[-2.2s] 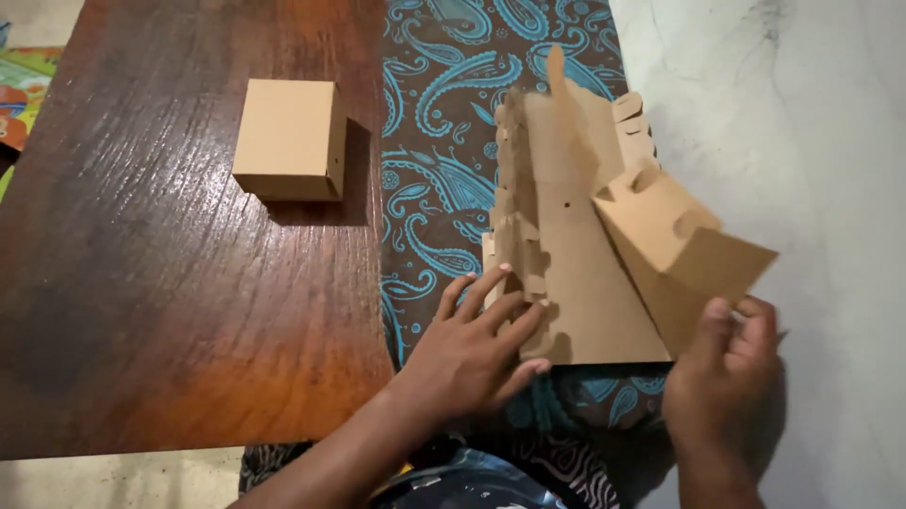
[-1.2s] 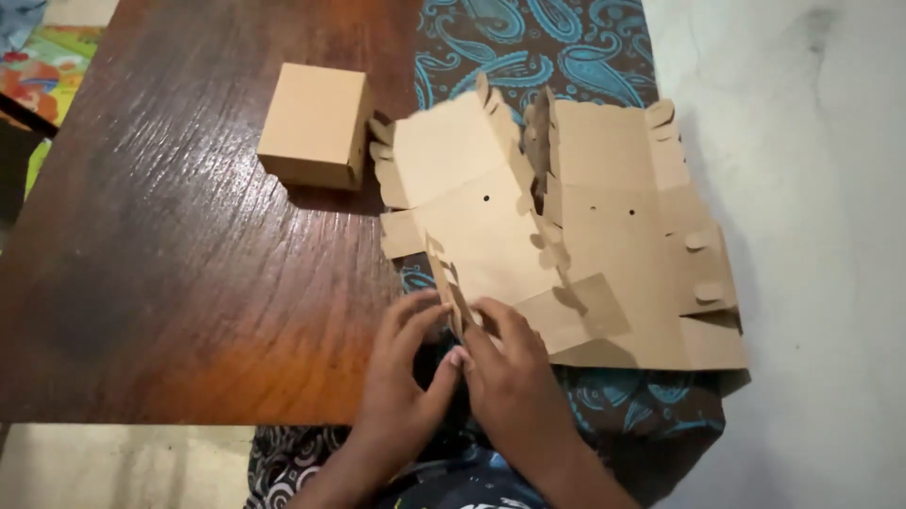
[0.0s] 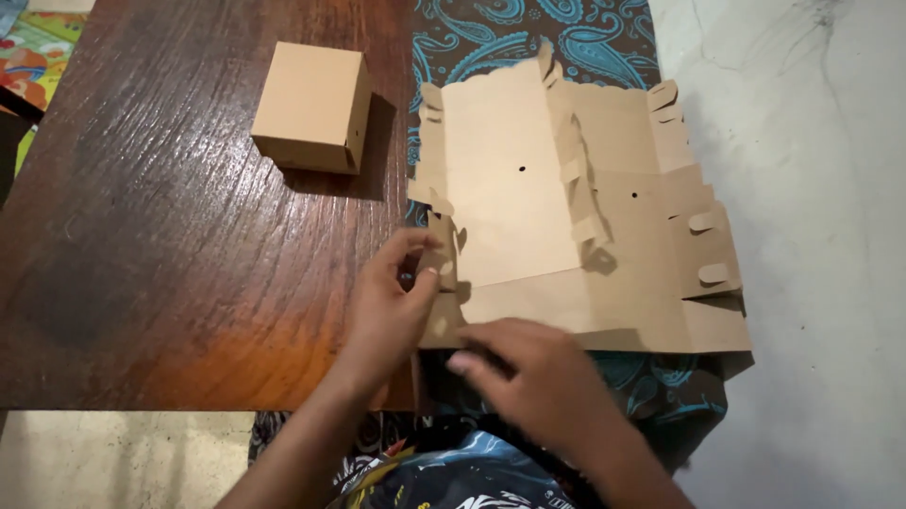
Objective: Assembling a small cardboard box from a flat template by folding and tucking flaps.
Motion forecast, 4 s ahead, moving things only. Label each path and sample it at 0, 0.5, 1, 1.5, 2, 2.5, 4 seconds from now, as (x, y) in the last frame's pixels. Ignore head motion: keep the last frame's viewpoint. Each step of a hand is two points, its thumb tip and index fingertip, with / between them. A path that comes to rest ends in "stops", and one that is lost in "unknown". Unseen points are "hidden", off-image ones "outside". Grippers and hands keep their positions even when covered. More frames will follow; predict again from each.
brown cardboard box template: (510, 205) (487, 216) (479, 220) (480, 219) (463, 245) (459, 252) (441, 243)
left hand: (433, 268)/(444, 248) (416, 332)/(379, 291) (436, 358)/(450, 324) (450, 360)/(443, 330) (416, 349)/(419, 350) (418, 367)/(424, 354) (428, 362)/(417, 311)
right hand: (469, 350)/(472, 326) (542, 351)/(561, 300) (537, 344)/(517, 313) (558, 342)/(546, 324) (530, 361)/(519, 345) (527, 377)/(511, 360) (492, 350)/(473, 304)

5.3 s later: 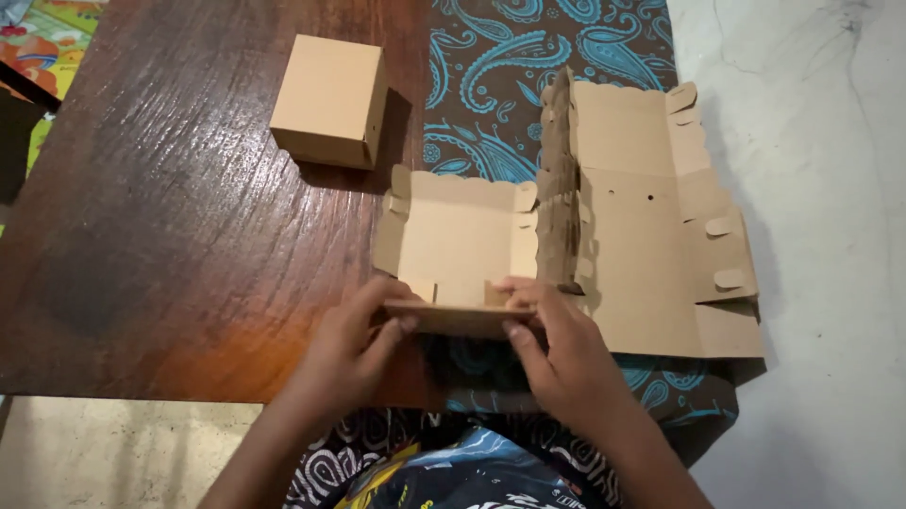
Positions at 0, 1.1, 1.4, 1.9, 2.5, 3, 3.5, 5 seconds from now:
brown cardboard box template: (459, 262) (456, 272) (455, 274) (465, 278) (470, 276) (467, 278) (460, 276) (456, 274)
left hand: (408, 319)/(411, 313) (415, 303)/(398, 280) (415, 303)/(391, 277) (416, 302)/(408, 273) (410, 312)/(405, 290) (420, 310)/(412, 273) (419, 303)/(423, 293) (416, 310)/(416, 260)
right hand: (512, 324)/(507, 312) (481, 299)/(492, 255) (509, 298)/(527, 260) (522, 284)/(529, 257) (562, 311)/(570, 285) (494, 316)/(526, 257) (476, 322)/(499, 286) (479, 316)/(506, 243)

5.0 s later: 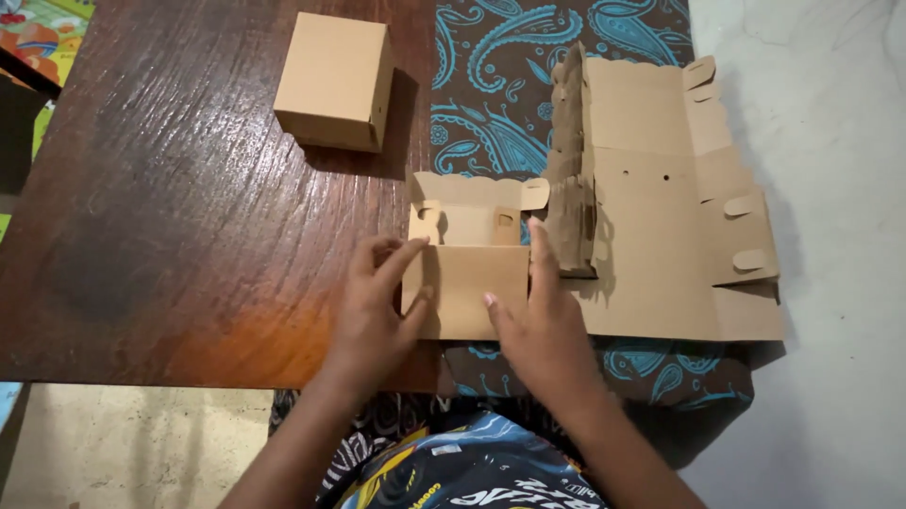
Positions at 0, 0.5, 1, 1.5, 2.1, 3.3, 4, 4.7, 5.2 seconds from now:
brown cardboard box template: (469, 257) (466, 260) (465, 269) (467, 281) (460, 270) (456, 265) (458, 261) (467, 251) (470, 260)
left hand: (428, 295)/(427, 244) (448, 347)/(431, 281) (426, 340)/(434, 297) (436, 351)/(410, 270) (421, 384)/(427, 340) (436, 385)/(460, 324) (459, 389)/(467, 316) (472, 345)/(465, 288) (460, 342)/(461, 290)
right hand: (492, 300)/(520, 225) (505, 340)/(483, 286) (517, 340)/(496, 288) (501, 341)/(545, 245) (507, 388)/(492, 341) (479, 389)/(480, 310) (454, 402)/(467, 317) (463, 294)/(455, 253) (473, 288)/(452, 267)

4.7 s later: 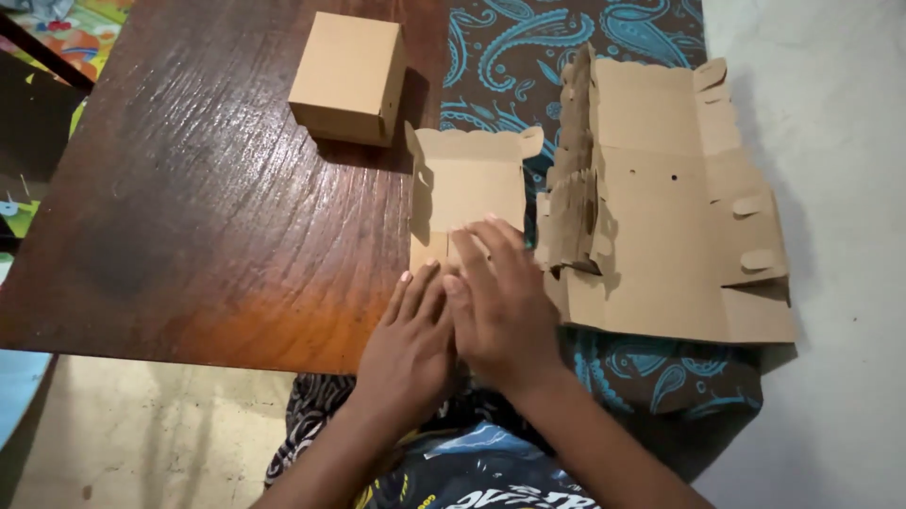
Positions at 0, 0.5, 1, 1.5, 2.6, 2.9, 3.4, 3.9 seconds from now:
brown cardboard box template: (467, 240) (471, 251) (469, 249) (475, 247) (477, 248) (476, 259) (464, 257) (463, 250)
left hand: (470, 335)/(466, 279) (459, 332)/(462, 282) (462, 330)/(465, 281) (459, 335)/(462, 309) (419, 311)/(432, 311) (418, 281)/(409, 293) (418, 285)/(409, 290) (419, 286)/(397, 242)
right hand: (460, 279)/(455, 240) (472, 278)/(452, 256) (476, 284)/(454, 265) (477, 384)/(488, 335) (522, 326)/(519, 311) (513, 300)/(548, 240) (497, 299)/(506, 248) (492, 298)/(513, 244)

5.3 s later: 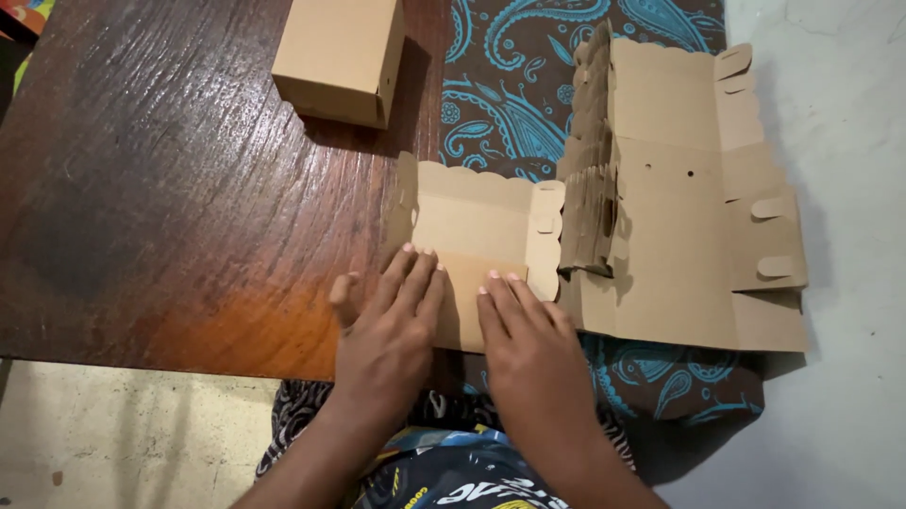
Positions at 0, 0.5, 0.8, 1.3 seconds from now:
brown cardboard box template: (470, 257) (473, 250) (471, 245) (466, 239)
left hand: (428, 311)/(438, 268) (425, 308)/(442, 265) (442, 295)/(457, 251) (449, 288)/(468, 237)
right hand: (500, 341)/(478, 292) (449, 255)/(464, 261) (457, 256)/(458, 252) (480, 248)/(469, 203)

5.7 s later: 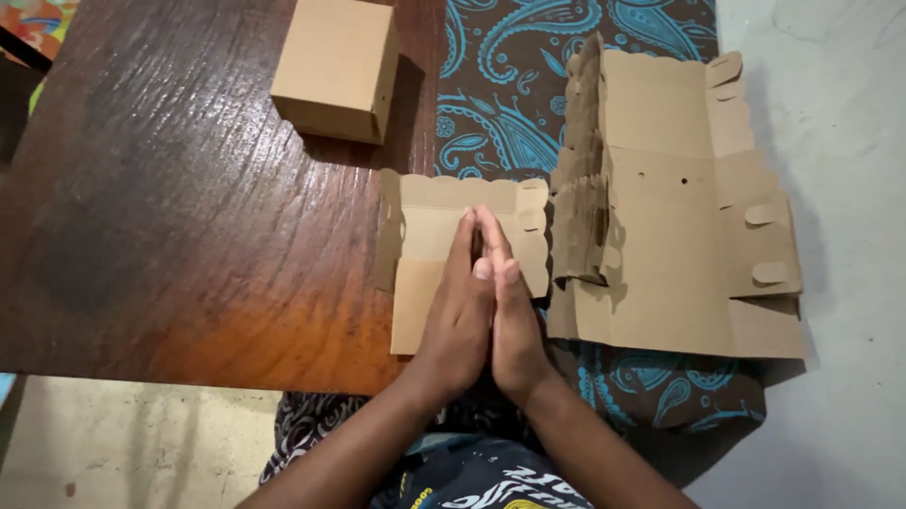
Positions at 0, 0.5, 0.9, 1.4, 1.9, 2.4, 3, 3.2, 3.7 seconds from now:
brown cardboard box template: (460, 263) (463, 264) (459, 264) (452, 276) (447, 283) (445, 285) (453, 305) (456, 304) (450, 295)
left hand: (485, 265)/(467, 216) (457, 265)/(445, 218) (456, 276)/(452, 224) (383, 317)/(368, 290) (400, 321)/(397, 256) (397, 317)/(408, 268) (393, 285)/(381, 275) (364, 266)/(386, 286) (392, 322)/(391, 300)

